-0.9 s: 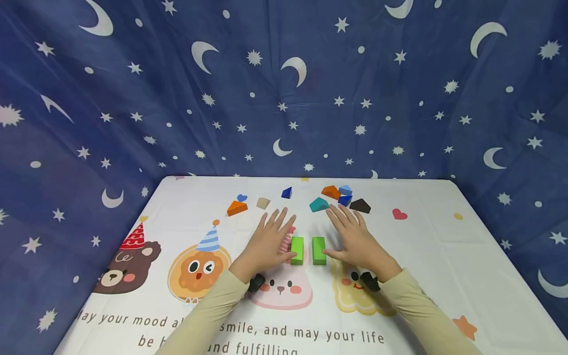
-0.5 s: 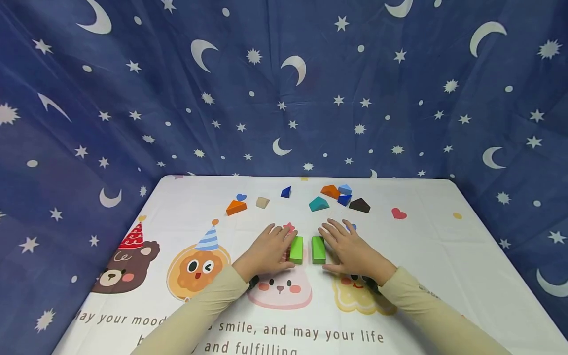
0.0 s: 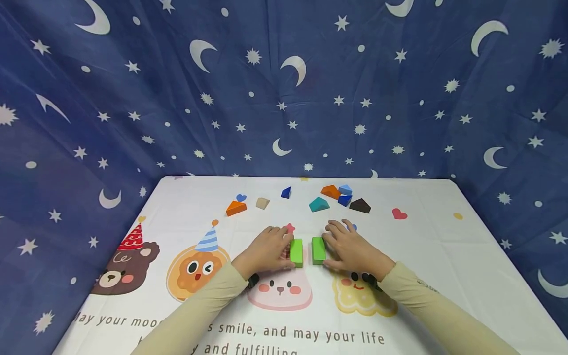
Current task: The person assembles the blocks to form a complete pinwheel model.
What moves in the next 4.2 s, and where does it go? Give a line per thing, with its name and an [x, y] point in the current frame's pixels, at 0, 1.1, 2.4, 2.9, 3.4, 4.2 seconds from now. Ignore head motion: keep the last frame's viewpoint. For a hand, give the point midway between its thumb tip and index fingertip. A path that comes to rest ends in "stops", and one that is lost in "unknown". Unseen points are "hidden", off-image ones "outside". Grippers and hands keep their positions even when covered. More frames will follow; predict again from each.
green rectangular block: [296, 251] [309, 266] stops
green rectangular block: [319, 249] [309, 241] stops
left hand: [293, 253] [302, 268] [303, 270] [303, 270] [302, 264] [309, 263]
right hand: [322, 250] [314, 242] [312, 245] [312, 244] [317, 240] [342, 203]

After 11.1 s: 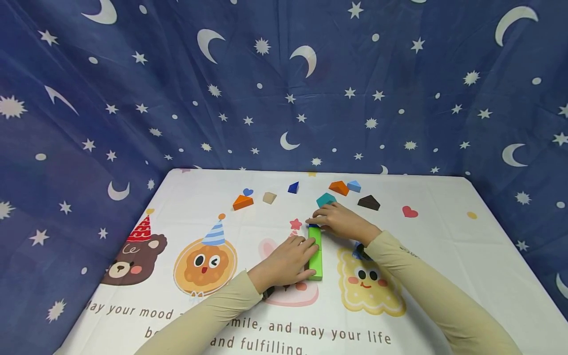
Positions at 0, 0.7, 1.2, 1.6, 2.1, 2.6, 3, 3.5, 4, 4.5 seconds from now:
dark brown angular block: [369, 202] [369, 202] [366, 203] [354, 211] [334, 219] [321, 222] [317, 220] [317, 220] [323, 214] [323, 218]
right hand: [313, 226] [356, 200] [367, 201] [353, 208] [334, 214] [319, 215] [313, 214] [316, 214] [324, 210] [324, 219]

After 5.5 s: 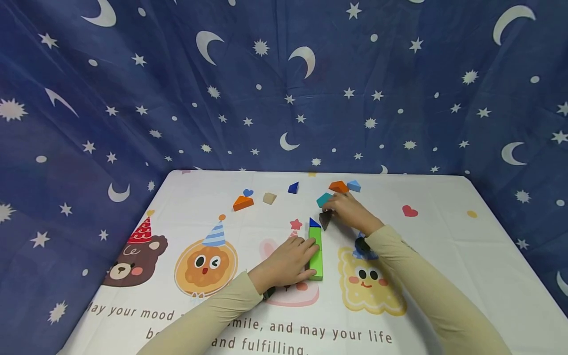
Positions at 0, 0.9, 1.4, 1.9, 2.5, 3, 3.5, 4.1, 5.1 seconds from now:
right hand: [326, 211] [322, 218] [320, 221] [319, 222] [318, 223] [315, 222] stops

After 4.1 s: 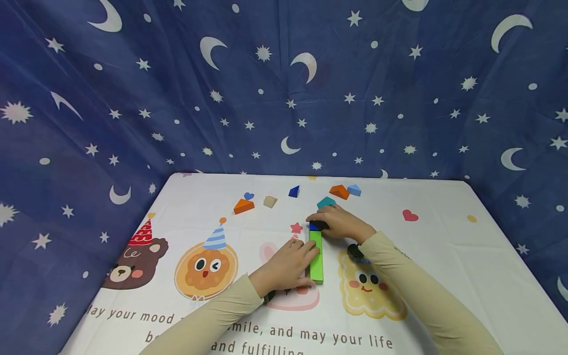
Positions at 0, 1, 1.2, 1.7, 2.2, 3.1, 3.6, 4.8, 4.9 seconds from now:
right hand: [313, 227] [314, 224] [314, 225] [314, 225] [313, 223] [313, 225] [319, 222] [351, 190] [353, 190]

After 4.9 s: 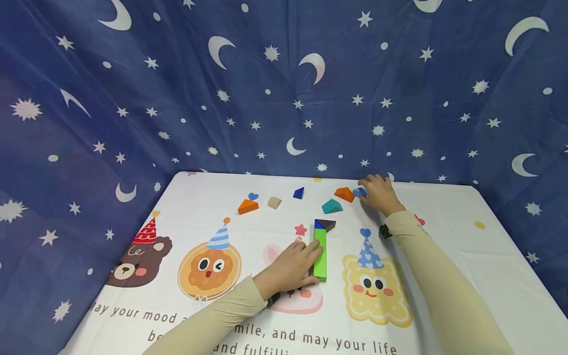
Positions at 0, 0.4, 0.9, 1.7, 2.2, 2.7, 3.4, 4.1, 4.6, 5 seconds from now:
light blue angular block: [359, 192] [361, 194] [355, 207] [330, 205] [328, 207] [327, 207] [329, 210] [321, 215] stops
teal angular block: [332, 206] [332, 206] [332, 206] [322, 198] stops
right hand: [359, 192] [361, 196] [354, 208] [331, 205] [329, 207] [330, 206] [332, 211] [323, 215] stops

